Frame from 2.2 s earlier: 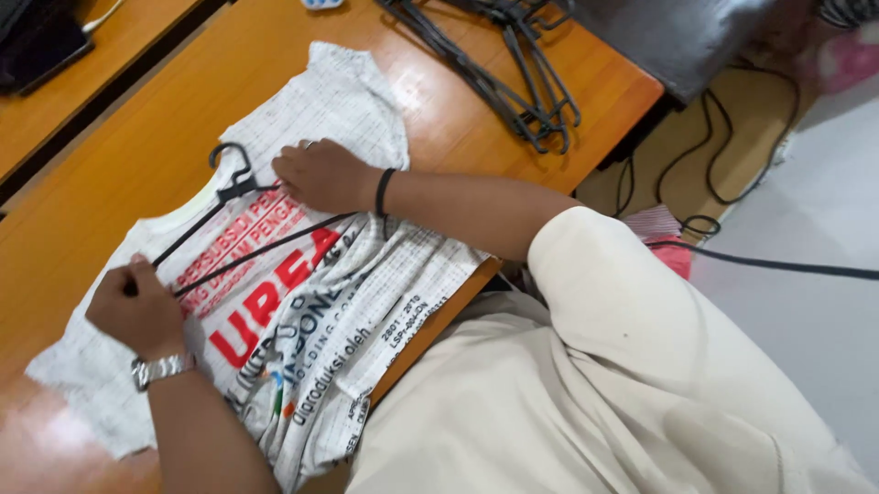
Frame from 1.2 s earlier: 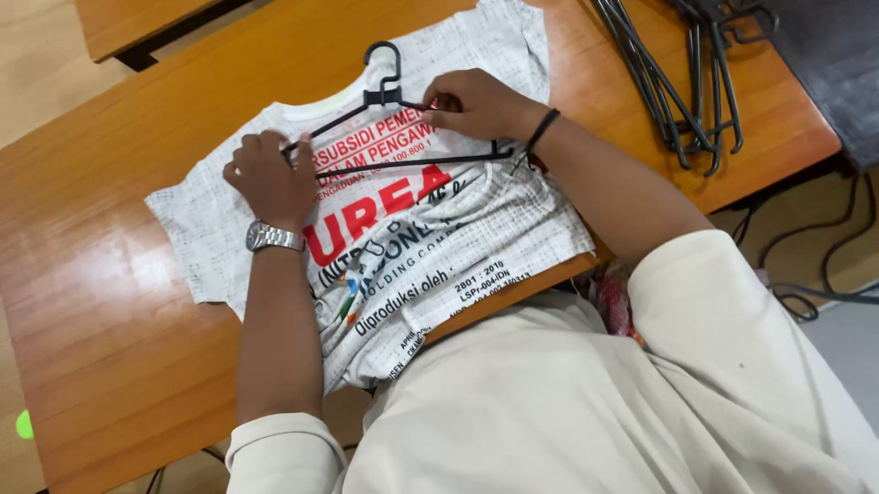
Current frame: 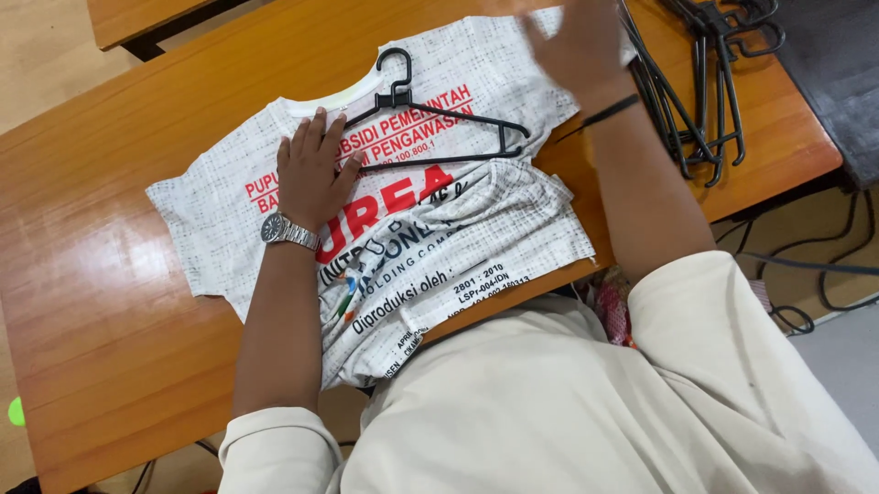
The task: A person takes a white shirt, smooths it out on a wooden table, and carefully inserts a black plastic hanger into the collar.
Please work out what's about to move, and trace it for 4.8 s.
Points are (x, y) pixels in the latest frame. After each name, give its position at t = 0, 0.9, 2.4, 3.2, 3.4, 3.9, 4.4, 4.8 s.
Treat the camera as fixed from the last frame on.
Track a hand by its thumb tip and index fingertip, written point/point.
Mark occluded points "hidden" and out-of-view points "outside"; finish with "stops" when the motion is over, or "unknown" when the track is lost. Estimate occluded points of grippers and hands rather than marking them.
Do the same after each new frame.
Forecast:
white printed T-shirt: (388, 200) (390, 205) (387, 198) (387, 201) (385, 202) (381, 215) (372, 217) (367, 212)
black plastic hanger: (401, 132) (412, 134) (413, 163) (406, 171) stops
left hand: (359, 154)/(341, 116) (379, 180)/(354, 117) (370, 166)/(354, 123) (325, 146)/(299, 112) (277, 123)/(225, 97) (153, 215)/(125, 204) (180, 232)/(160, 230) (136, 226)/(130, 216)

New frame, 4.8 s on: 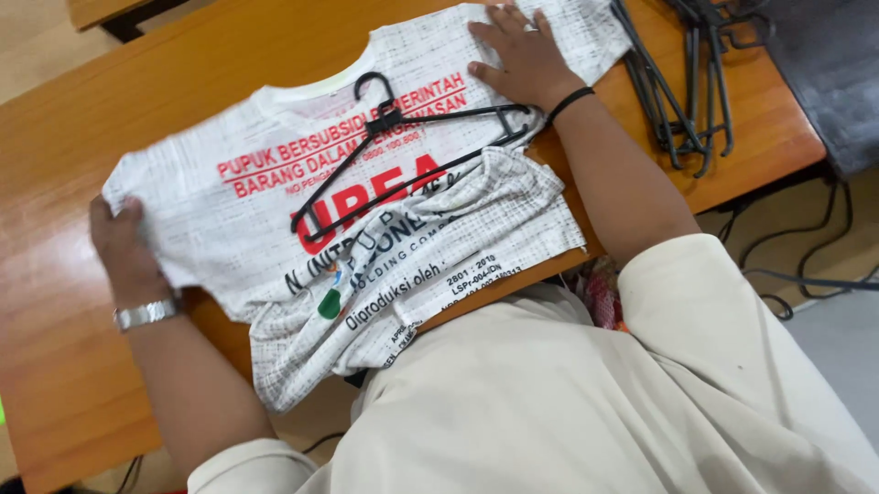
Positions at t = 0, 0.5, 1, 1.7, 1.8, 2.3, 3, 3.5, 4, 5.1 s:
white printed T-shirt: (368, 195) (376, 198) (386, 198) (381, 199) (380, 202) (377, 202) (382, 201) (377, 200) (386, 201) (391, 196)
left hand: (135, 207)/(130, 196) (190, 206)/(162, 178) (204, 196)/(206, 169) (222, 204)/(210, 184) (233, 199)/(220, 198) (148, 213)/(146, 213) (254, 208)/(205, 181) (201, 196)/(201, 209) (240, 199)/(203, 174) (269, 196)/(238, 164)
right hand: (475, 67)/(476, 27) (477, 73)/(479, 32) (480, 78)/(482, 36) (478, 74)/(481, 33) (478, 73)/(481, 31) (482, 73)/(483, 32) (480, 72)/(482, 32) (478, 70)/(479, 31) (487, 75)/(487, 33) (496, 70)/(496, 30)

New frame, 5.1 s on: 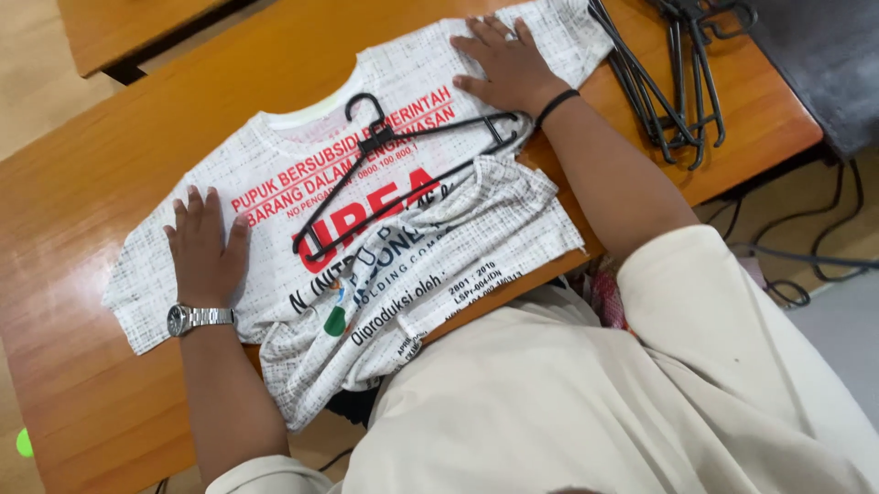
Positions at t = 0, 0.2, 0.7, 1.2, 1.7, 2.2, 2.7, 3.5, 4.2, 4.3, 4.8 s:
left hand: (243, 224)/(211, 194) (244, 224)/(219, 197) (236, 223)/(218, 197) (170, 241)/(144, 227) (120, 296)/(110, 301) (121, 322)/(99, 299) (146, 273)/(106, 253) (171, 255)/(128, 240) (123, 269)/(61, 256) (117, 277)/(53, 262) (184, 241)/(150, 226)

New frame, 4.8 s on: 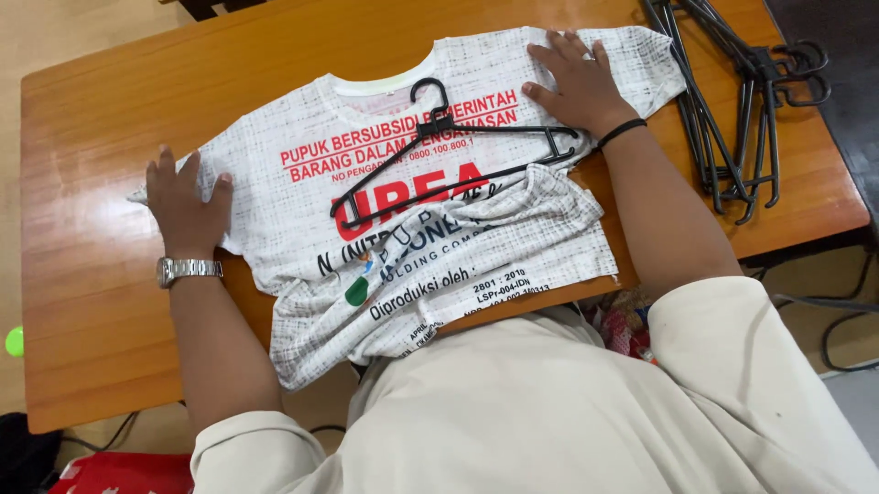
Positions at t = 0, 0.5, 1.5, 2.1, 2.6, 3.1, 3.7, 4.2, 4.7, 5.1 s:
left hand: (225, 175)/(196, 153) (233, 179)/(204, 155) (235, 180)/(203, 155) (329, 168)/(309, 125) (217, 157)/(173, 134) (288, 166)/(263, 127) (264, 162)/(237, 131) (259, 158)/(233, 131) (258, 161)/(237, 134) (249, 163)/(223, 132)
right hand: (528, 84)/(534, 45) (530, 87)/(536, 45) (531, 89)/(539, 49) (535, 73)/(545, 31) (554, 60)/(561, 25) (513, 82)/(523, 34) (514, 84)/(524, 38) (518, 86)/(529, 39) (517, 86)/(527, 39) (510, 80)/(520, 34)

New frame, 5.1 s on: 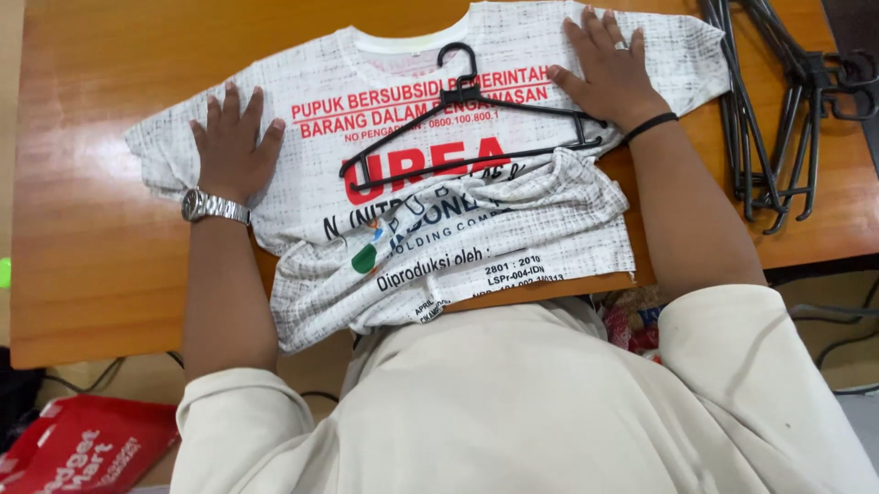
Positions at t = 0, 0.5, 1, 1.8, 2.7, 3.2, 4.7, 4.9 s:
left hand: (280, 122)/(258, 87) (284, 121)/(260, 88) (285, 122)/(261, 88) (159, 110)/(132, 123) (279, 126)/(273, 125) (338, 137)/(315, 138) (215, 145)/(215, 137) (180, 136)/(176, 97)
right hand: (556, 68)/(572, 21) (558, 66)/(574, 21) (559, 66)/(574, 21) (568, 58)/(588, 13) (575, 54)/(589, 4) (577, 59)/(595, 13) (563, 79)/(584, 34) (573, 77)/(593, 33)

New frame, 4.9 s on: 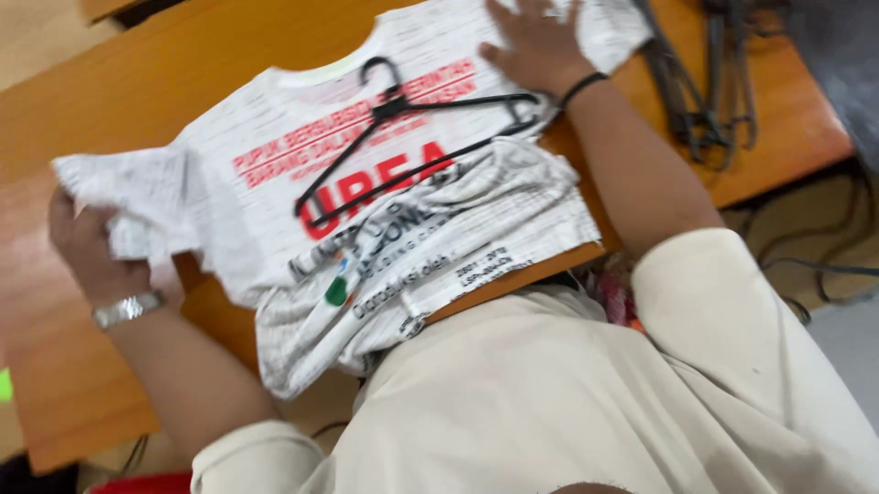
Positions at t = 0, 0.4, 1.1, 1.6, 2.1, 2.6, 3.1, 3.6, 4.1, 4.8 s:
white printed T-shirt: (378, 187) (377, 182) (378, 184) (376, 184) (371, 185) (380, 188) (379, 192) (376, 178) (380, 168) (382, 168)
left hand: (105, 218)/(88, 181) (96, 242)/(42, 189) (176, 188)/(148, 167) (175, 182)/(154, 174) (132, 186)/(115, 215) (186, 202)/(135, 198) (194, 202)/(151, 192) (179, 178)/(129, 162) (218, 167)/(176, 133) (218, 171)/(178, 138)
right hand: (482, 51)/(490, 2) (489, 42)/outside (488, 43)/outside (488, 41)/outside (486, 41)/outside (494, 42)/outside (490, 47)/(497, 2) (485, 32)/outside (485, 24)/outside (489, 20)/outside

